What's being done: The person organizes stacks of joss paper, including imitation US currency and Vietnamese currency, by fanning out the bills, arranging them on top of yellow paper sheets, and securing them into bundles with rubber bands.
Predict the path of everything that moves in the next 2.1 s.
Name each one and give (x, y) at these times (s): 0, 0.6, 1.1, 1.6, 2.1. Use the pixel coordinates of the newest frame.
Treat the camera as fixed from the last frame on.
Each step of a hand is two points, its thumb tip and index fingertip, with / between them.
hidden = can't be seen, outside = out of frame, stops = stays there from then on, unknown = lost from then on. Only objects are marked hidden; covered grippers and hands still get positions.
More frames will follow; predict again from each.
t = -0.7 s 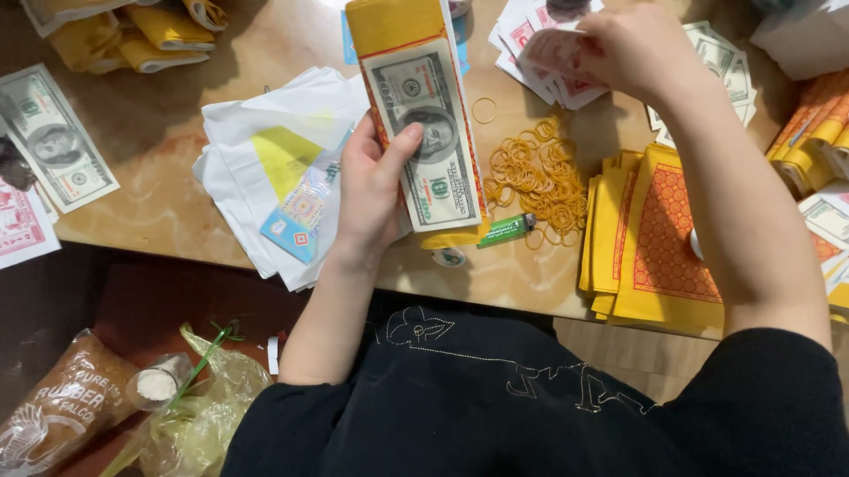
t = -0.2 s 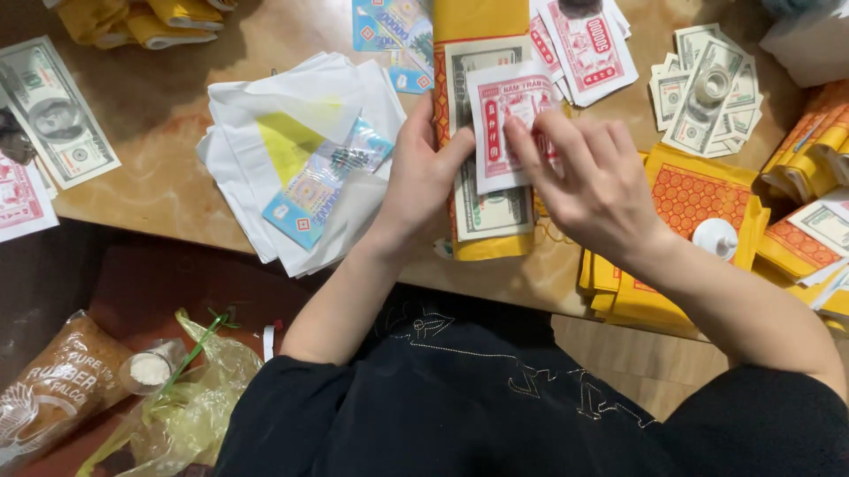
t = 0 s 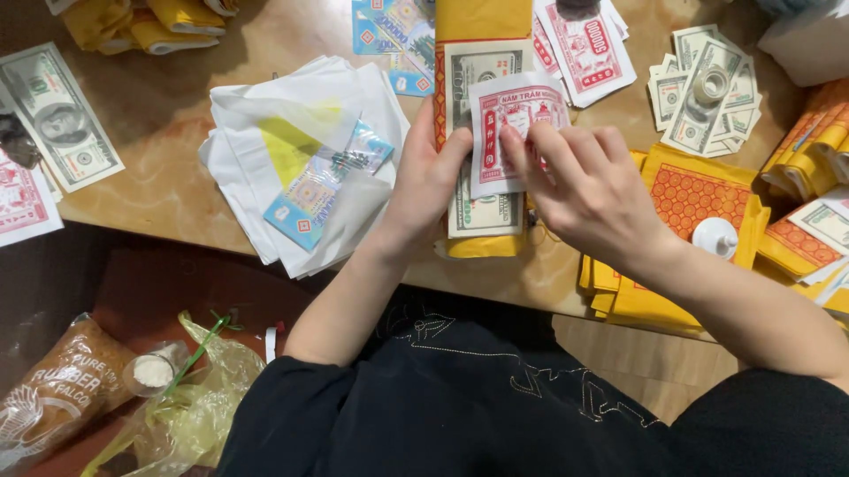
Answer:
yellow joss paper bundle with imitation dollar bill: (483, 122) (522, 143) (557, 184) (564, 164) (448, 118)
red and white imitation Vietnamese banknote: (520, 133) (537, 181) (551, 216) (559, 195) (467, 149)
left hand: (472, 125)/(476, 90) (492, 142)/(515, 118) (527, 178)/(555, 156) (537, 178)/(531, 121) (452, 138)/(448, 116)
right hand: (539, 173)/(509, 125) (580, 175)/(636, 95) (577, 174)/(627, 138) (577, 183)/(578, 158) (602, 120)/(589, 114)

